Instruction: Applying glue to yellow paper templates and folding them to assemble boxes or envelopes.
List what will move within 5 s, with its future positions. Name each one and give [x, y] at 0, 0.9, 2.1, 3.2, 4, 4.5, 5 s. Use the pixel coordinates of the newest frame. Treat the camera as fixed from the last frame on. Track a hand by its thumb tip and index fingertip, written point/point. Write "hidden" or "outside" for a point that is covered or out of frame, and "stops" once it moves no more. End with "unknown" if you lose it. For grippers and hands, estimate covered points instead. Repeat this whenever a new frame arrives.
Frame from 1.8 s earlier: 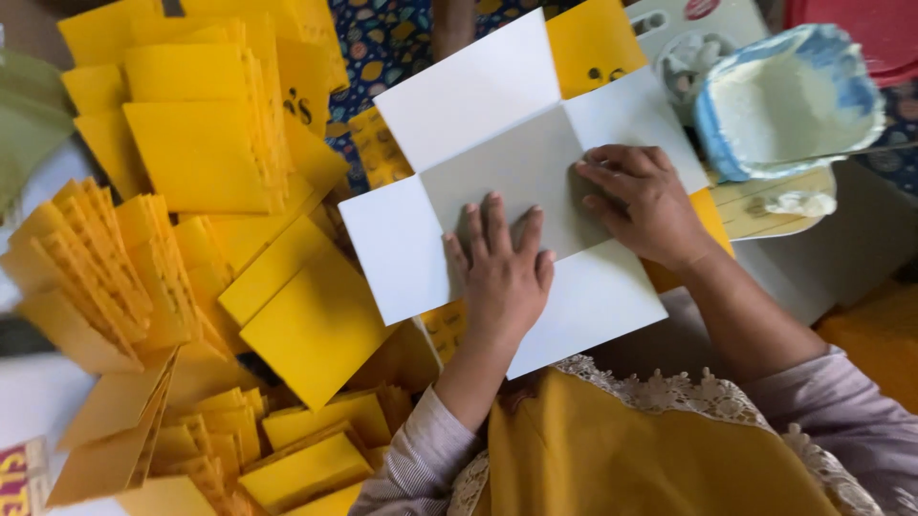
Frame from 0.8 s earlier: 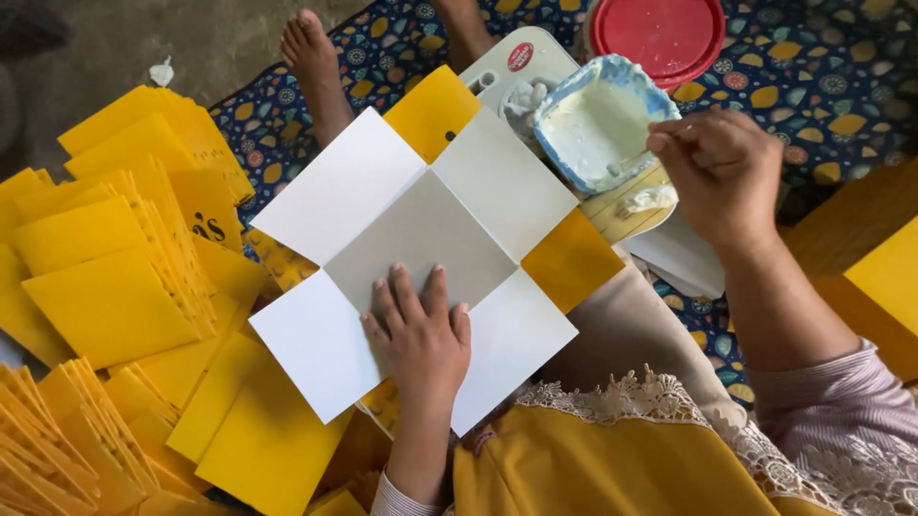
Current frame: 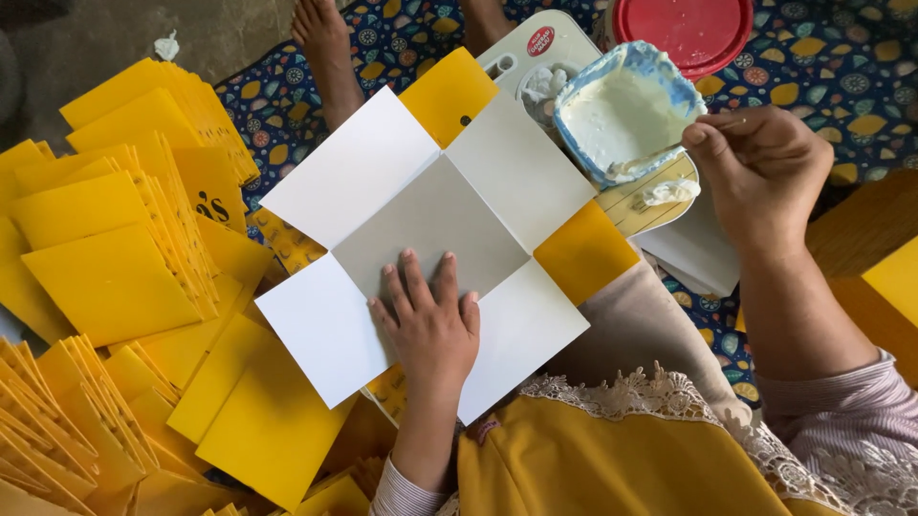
yellow and white paper box template: [430, 248] [430, 248] [426, 250] [417, 247] [412, 241] stops
thin glue applicator stick: [684, 143] [627, 184] [677, 145] [475, 202] [467, 246] [429, 215] [488, 253]
left hand: [471, 295]/[448, 254] [471, 294]/[443, 256] [468, 295]/[442, 256] [461, 288]/[438, 256] [453, 297]/[388, 249] stops
right hand: [692, 125]/[705, 134] [657, 189]/[672, 183] [716, 121]/[714, 135] [473, 196]/[483, 198] [464, 243]/[473, 243] [424, 207]/[438, 216] [495, 251]/[502, 252]

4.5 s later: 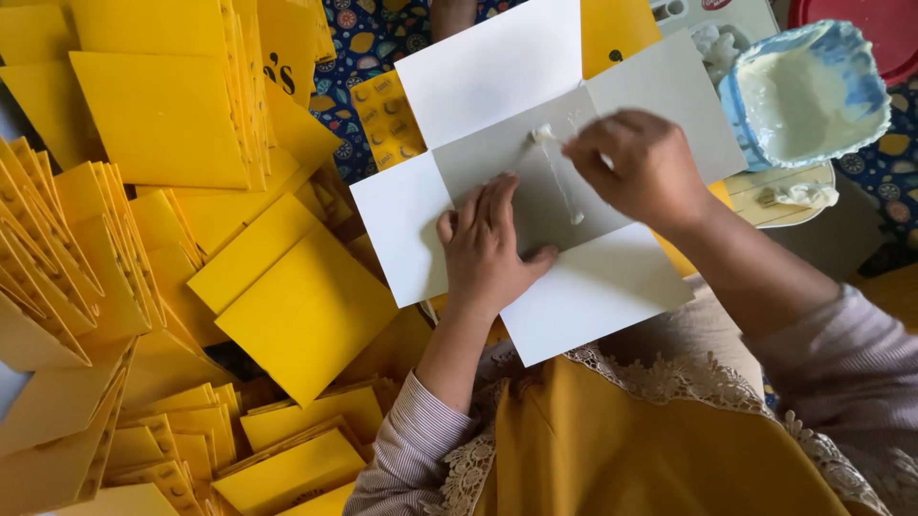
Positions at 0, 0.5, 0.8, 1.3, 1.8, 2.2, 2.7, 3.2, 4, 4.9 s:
thin glue applicator stick: [581, 148] [635, 208] [610, 201] [854, 120] [891, 115] [891, 123] [560, 144] [581, 228] [510, 181] [622, 81]
left hand: [548, 245]/[514, 175] [544, 246]/[509, 175] [547, 246]/[508, 174] [529, 226]/[522, 192] [522, 233]/[519, 194] [527, 240]/[489, 154] [499, 247]/[475, 147] [502, 242]/[476, 139] [496, 241]/[448, 124] [498, 254]/[457, 127]
right hand: [573, 138]/[586, 152] [636, 209]/[650, 211] [601, 208]/[617, 206] [866, 108]/[880, 104] outside outside [557, 143]/[566, 137] [585, 219]/[587, 231] [502, 188]/[505, 185] [645, 76]/[633, 74]

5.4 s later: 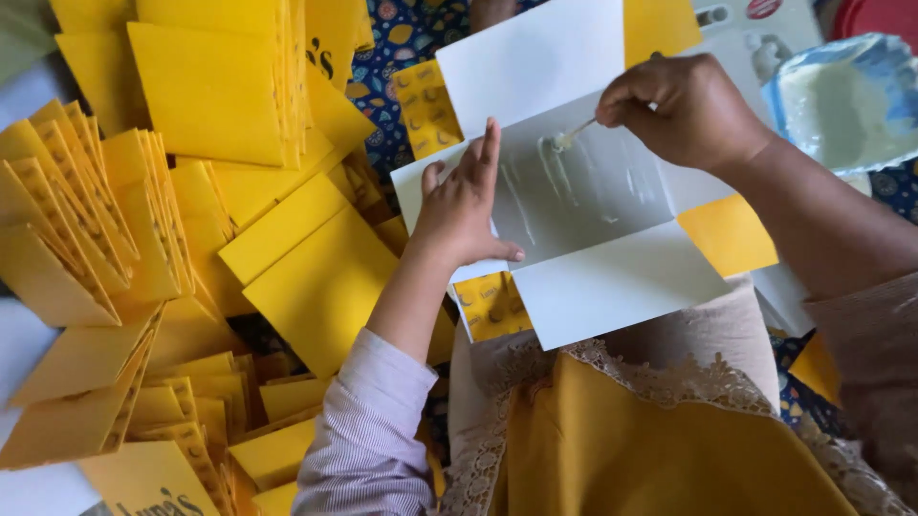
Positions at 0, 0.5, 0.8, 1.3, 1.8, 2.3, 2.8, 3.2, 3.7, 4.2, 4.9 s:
thin glue applicator stick: [601, 118] [546, 149] [609, 210] [545, 225] [676, 186] [648, 208] [713, 208] [865, 197] [844, 173] [838, 173] [823, 182]
left hand: [520, 252]/[490, 121] [521, 251]/[484, 122] [521, 250]/[485, 115] [506, 262]/[503, 122] [512, 263]/[502, 124] [511, 267]/[508, 126] [514, 266]/[511, 129] stops
right hand: [615, 105]/[605, 108] [545, 148]/[544, 144] [620, 209]/[612, 210] [532, 232]/[534, 221] [699, 179]/[689, 178] [655, 211]/[650, 206] [737, 213]/[727, 207] [871, 206]/[870, 212] [850, 200]/[860, 182] [857, 179]/[854, 170] [725, 211]/[718, 210]

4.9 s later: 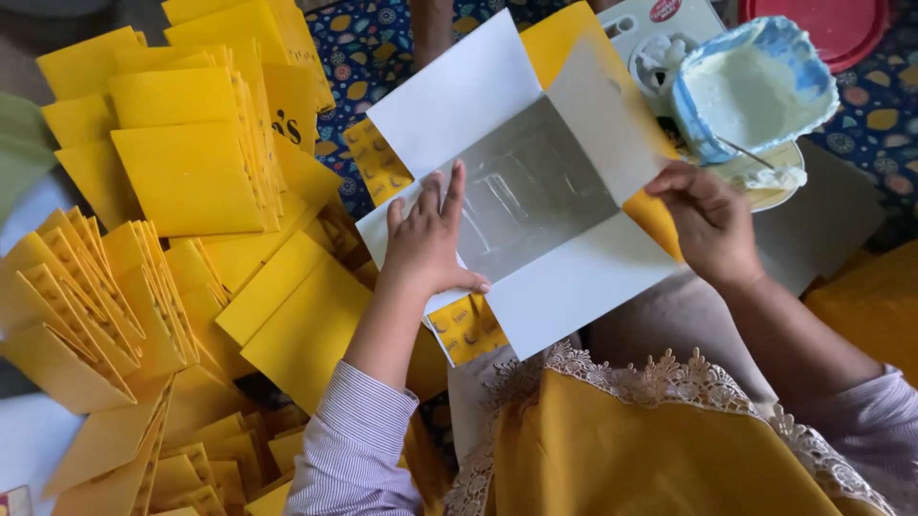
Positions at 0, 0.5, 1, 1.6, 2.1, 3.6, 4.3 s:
yellow and white paper box template: [514, 192] [499, 200] [499, 202] [495, 202] [495, 203] [521, 222] [526, 225]
left hand: [486, 287]/[453, 161] [481, 286]/[453, 164] [484, 288]/[440, 159] [456, 235]/[429, 184] [503, 237]/[458, 178] [528, 240]/[503, 182] [552, 217]/[538, 154]
right hand: [663, 197]/[656, 196] [517, 176]/[499, 134] [509, 227]/[491, 148] [507, 232]/[486, 149] [521, 235]/[491, 150] [555, 218]/[555, 150] [754, 188]/[798, 130]

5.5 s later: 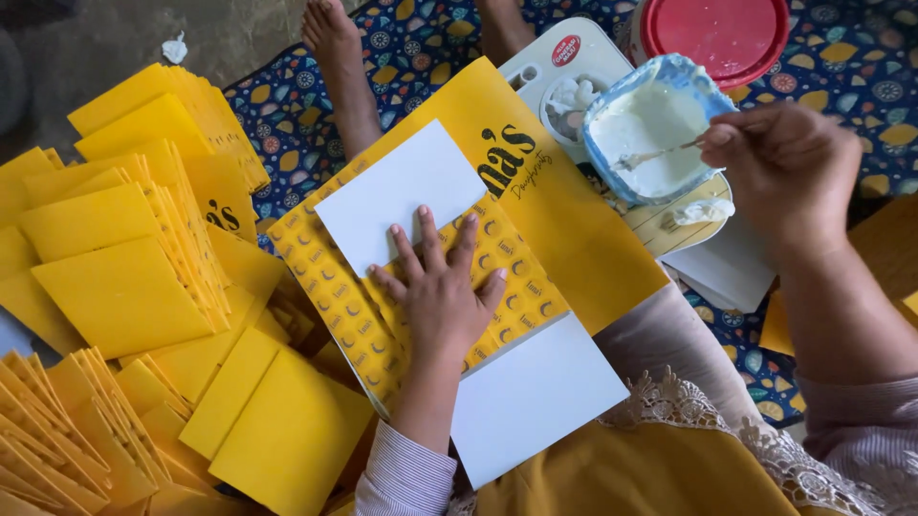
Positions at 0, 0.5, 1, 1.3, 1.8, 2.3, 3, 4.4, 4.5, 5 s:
thin glue applicator stick: [691, 145] [686, 155] [685, 130] [677, 146] [720, 140] [653, 150] [491, 176] [699, 131] [698, 146] [719, 134]
right hand: [710, 130]/[724, 132] [727, 132]/[729, 141] [700, 123]/[710, 128] [687, 131]/[692, 132] [762, 113]/[772, 118] [677, 134]/[688, 136] [485, 172]/[479, 175] [718, 124]/[716, 130] [701, 134]/[705, 142] [751, 109]/[768, 115]

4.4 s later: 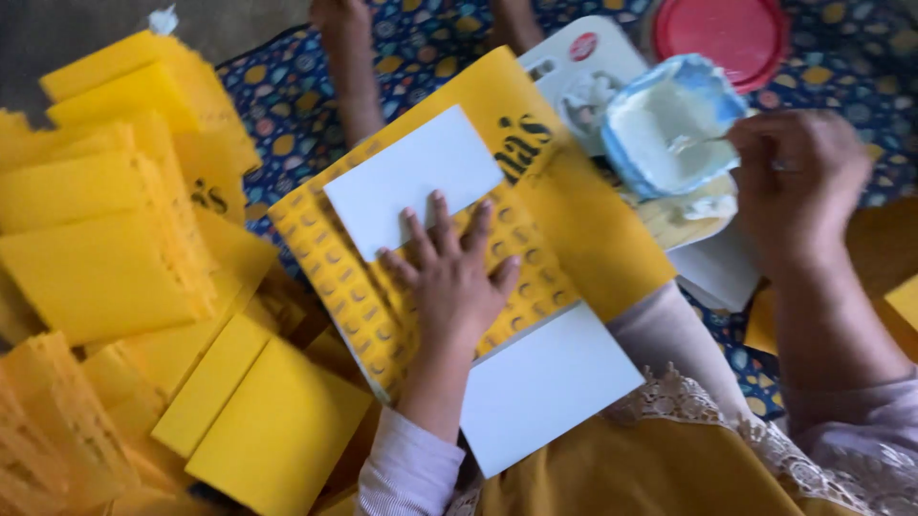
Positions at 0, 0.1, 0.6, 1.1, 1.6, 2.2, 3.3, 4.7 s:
yellow and white paper box template: [476, 281] [476, 280] [477, 276] [479, 277] [475, 280] [463, 274] [453, 272] [466, 269]
thin glue applicator stick: [724, 138] [722, 152] [743, 143] [698, 143] [485, 106] [397, 126] [359, 245] [438, 91]
left hand: [516, 251]/[487, 197] [516, 252]/[488, 198] [518, 252]/[490, 197] [515, 251]/[487, 198] [512, 254]/[480, 201] [503, 254]/[467, 197] [483, 235]/[450, 218] [504, 246]/[468, 193]
right hand: [749, 131]/[750, 136] [729, 140]/[735, 147] [779, 121]/[796, 126] [727, 126]/[740, 134] [493, 96]/[496, 97] [402, 116]/[401, 117] [351, 238]/[355, 242] [440, 69]/[436, 72]

